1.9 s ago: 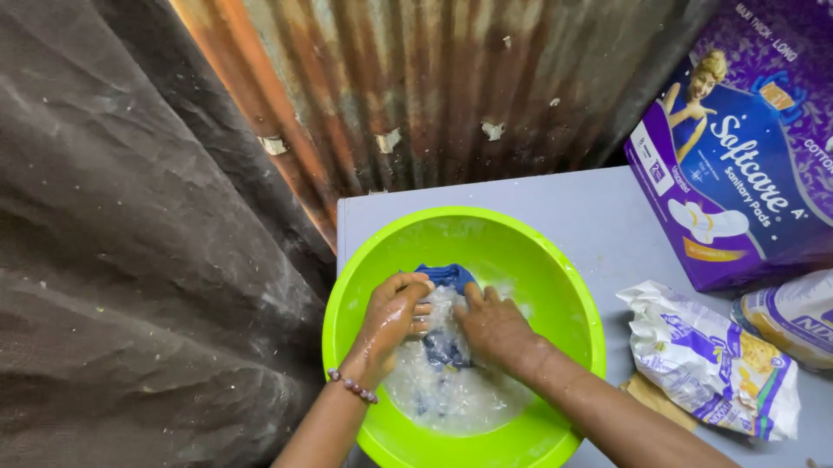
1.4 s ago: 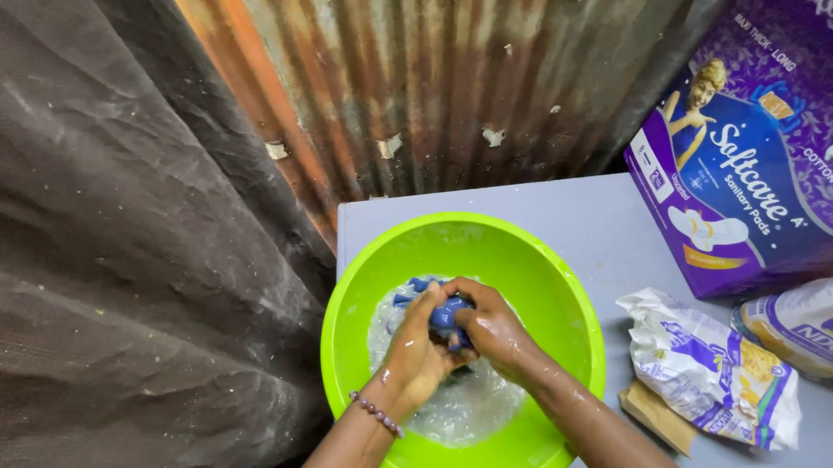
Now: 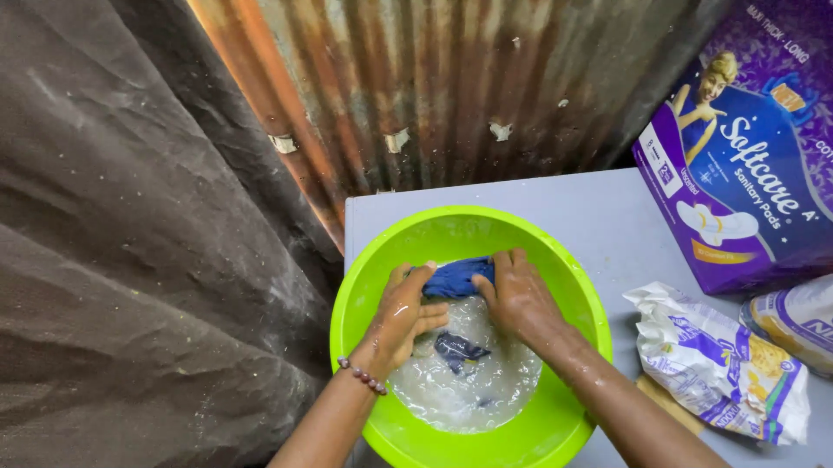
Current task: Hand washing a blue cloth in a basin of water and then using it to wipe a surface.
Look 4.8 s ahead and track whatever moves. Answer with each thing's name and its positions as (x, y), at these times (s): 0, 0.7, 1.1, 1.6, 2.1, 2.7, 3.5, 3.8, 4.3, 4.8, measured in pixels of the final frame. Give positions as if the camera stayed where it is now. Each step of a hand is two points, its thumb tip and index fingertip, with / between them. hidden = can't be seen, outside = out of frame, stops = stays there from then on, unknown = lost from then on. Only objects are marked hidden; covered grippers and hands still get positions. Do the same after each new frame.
blue cloth: (458, 277) (443, 314) (421, 329) (438, 319) (454, 295) (453, 290) (450, 295) (462, 301) (475, 320) (487, 338)
left hand: (435, 263)/(417, 269) (436, 295)/(444, 304) (431, 302)/(432, 284) (432, 307)/(438, 285) (435, 273)/(450, 239) (429, 267)/(441, 210) (409, 261)/(426, 240) (449, 300)/(446, 276) (428, 256)/(439, 285) (443, 264)/(456, 286)
right hand: (479, 282)/(488, 276) (461, 324)/(441, 313) (386, 364)/(385, 355) (453, 294)/(458, 310) (471, 276)/(470, 260) (456, 277)/(464, 253) (478, 275)/(471, 250) (481, 281)/(480, 272) (418, 298)/(424, 328) (421, 277)/(431, 312)

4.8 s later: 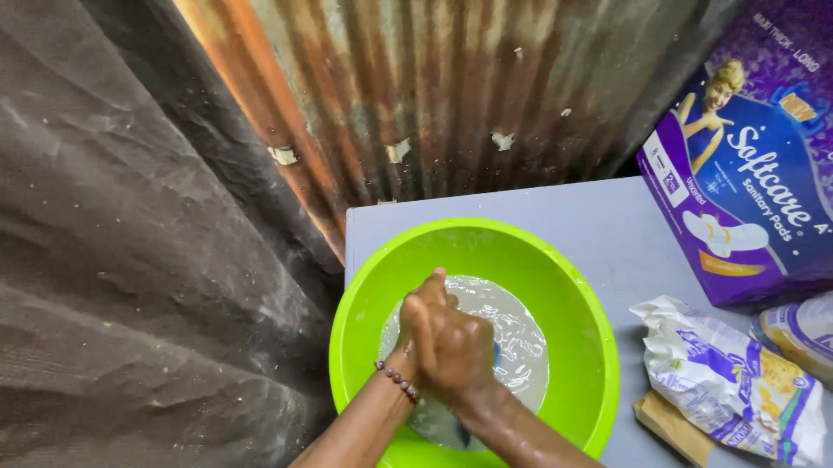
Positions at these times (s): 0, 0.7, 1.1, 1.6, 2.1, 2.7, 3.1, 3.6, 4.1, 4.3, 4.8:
blue cloth: (493, 352) (464, 330) (454, 344) (450, 303) (466, 310) (454, 315) (457, 313) (461, 312) (465, 311) (456, 339) (486, 285)
left hand: (448, 275)/(461, 297) (451, 329)/(444, 321) (431, 350)/(429, 359) (409, 243)/(411, 253) (427, 312)/(427, 284) (442, 273)/(441, 285) (448, 283)/(460, 302) (439, 284)/(449, 292) (434, 332)/(433, 327) (410, 347)/(431, 332) (452, 269)/(448, 264)
right hand: (425, 290)/(436, 325) (496, 337)/(497, 320) (503, 371)/(494, 371) (500, 339)/(498, 295) (529, 273)/(530, 261) (450, 286)/(454, 279) (440, 285)/(445, 313) (431, 281)/(447, 310) (499, 337)/(493, 310) (505, 377)/(491, 354) (513, 280)/(507, 275)

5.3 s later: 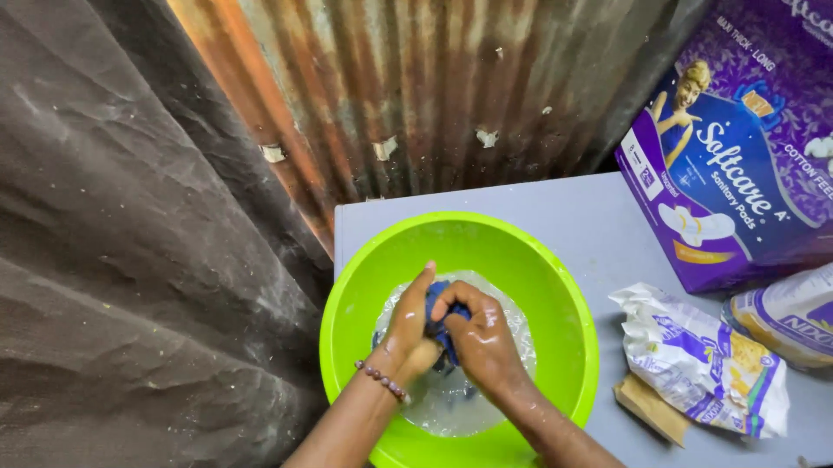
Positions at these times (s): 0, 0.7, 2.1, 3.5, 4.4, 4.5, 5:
blue cloth: (444, 319) (436, 305) (480, 283) (443, 329) (460, 331) (464, 326) (468, 301)
left hand: (434, 267)/(445, 297) (445, 292)/(456, 286) (457, 293)/(462, 277) (468, 341)/(471, 326) (447, 340)/(450, 337) (455, 337)/(454, 336) (465, 322)/(457, 319)
right hand: (451, 321)/(435, 322) (400, 323)/(414, 341) (489, 292)/(482, 259) (493, 351)/(436, 294) (461, 343)/(445, 337) (457, 345)/(446, 345) (475, 321)/(473, 287)

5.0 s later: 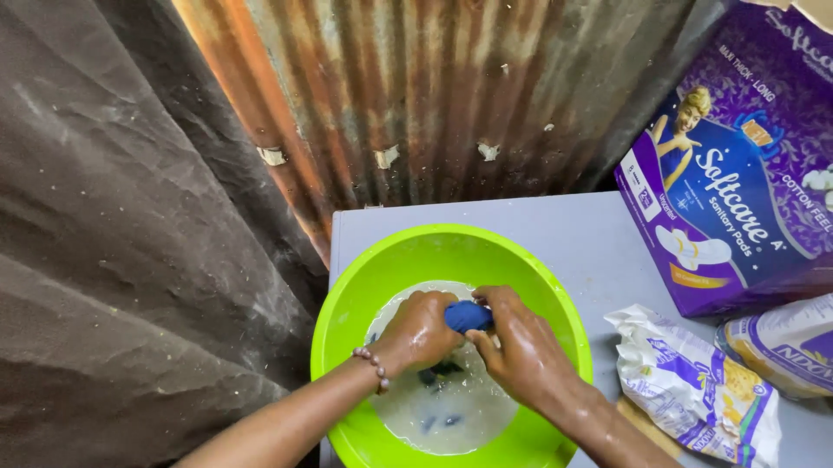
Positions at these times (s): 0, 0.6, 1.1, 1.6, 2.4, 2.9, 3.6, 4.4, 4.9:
blue cloth: (467, 316) (481, 325) (466, 344) (469, 330) (466, 330) (455, 335) (463, 341) (488, 330) (533, 316)
left hand: (463, 337)/(456, 333) (469, 387)/(467, 378) (460, 352)/(463, 357) (455, 333)/(462, 334) (451, 338)/(445, 330) (459, 377)/(462, 362) (452, 349)/(452, 348) (467, 343)/(471, 315) (477, 328)/(484, 294)
right hand: (474, 336)/(473, 302) (466, 330)/(469, 341) (474, 334)/(470, 320) (474, 346)/(469, 328) (458, 354)/(472, 303) (469, 368)/(453, 314) (472, 357)/(473, 339) (469, 342)/(477, 315) (537, 335)/(552, 317)

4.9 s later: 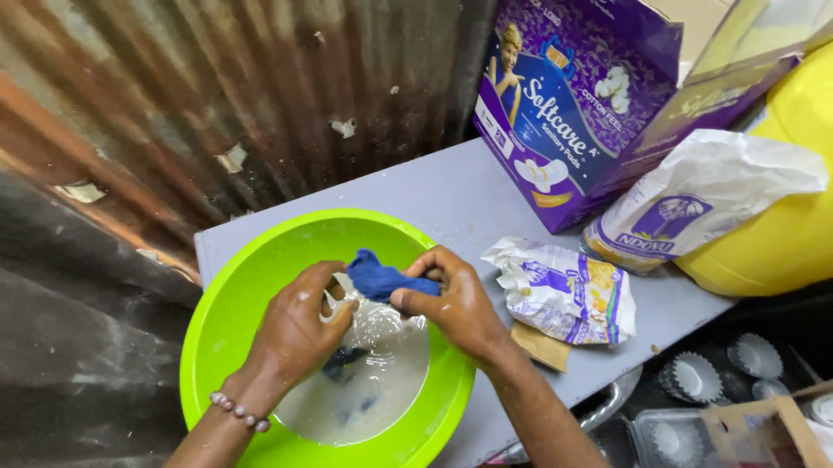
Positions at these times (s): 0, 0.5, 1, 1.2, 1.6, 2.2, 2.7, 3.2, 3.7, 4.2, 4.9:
blue cloth: (388, 279) (661, 281) (642, 300) (631, 311) stops
dark navy cloth with yellow stripe: (342, 363) (340, 357) (343, 350) (321, 331) (286, 336) (269, 306) (293, 289) (297, 286) (265, 257) (329, 326) (379, 355)
cream bar of soap: hidden hidden hidden hidden hidden hidden hidden (425, 177) (380, 250) (368, 292) (358, 320)
left hand: (347, 308)/(346, 272) (333, 350)/(325, 339) (323, 358)/(329, 356) (301, 305)/(292, 294) (262, 278)/(247, 283) (257, 263)/(243, 232) (250, 218)/(257, 199) (268, 206)/(279, 191) (156, 156)/(162, 136) (256, 313)/(261, 282) (338, 349)/(332, 341)
right hand: (399, 296)/(412, 273) (663, 287)/(688, 287) (636, 279)/(641, 275) (526, 263)/(521, 260) (446, 245)/(429, 244) (431, 242)/(428, 236) (415, 228)/(424, 217) (399, 187)/(396, 164) (351, 266)/(351, 263) (358, 310)/(353, 306) (351, 342)/(346, 340)

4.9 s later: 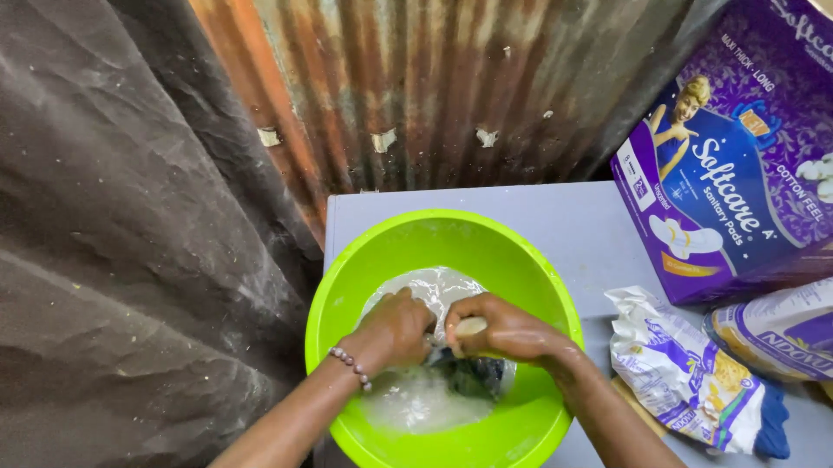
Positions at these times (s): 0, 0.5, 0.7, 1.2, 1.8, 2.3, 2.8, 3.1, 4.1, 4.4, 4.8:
dark navy cloth with yellow stripe: (466, 367) (435, 303) (434, 286) (433, 343) (455, 316) (454, 305) (450, 305) (448, 305) (439, 278) (465, 275) (443, 274)
cream bar of soap: (470, 328) (473, 309) (503, 280) hidden hidden (420, 325) (445, 312) (446, 312) (450, 316) (475, 300) (459, 300)
left hand: (432, 347)/(426, 337) (420, 272)/(422, 256) (399, 275)/(396, 262) (418, 342)/(422, 310) (480, 315)/(474, 323) (422, 279)/(425, 301) (427, 274)/(438, 298) (451, 249)/(441, 281) (424, 238)/(422, 271) (445, 255)/(449, 287) (438, 255)/(449, 269)
right hand: (459, 346)/(453, 343) (452, 322)/(450, 321) (472, 284)/(472, 286) (441, 344)/(439, 338) (454, 299)/(474, 309) (412, 314)/(408, 313) (439, 295)/(429, 289) (475, 280)/(460, 266) (453, 296)/(444, 306) (460, 281)/(467, 295) (449, 288)/(454, 279)

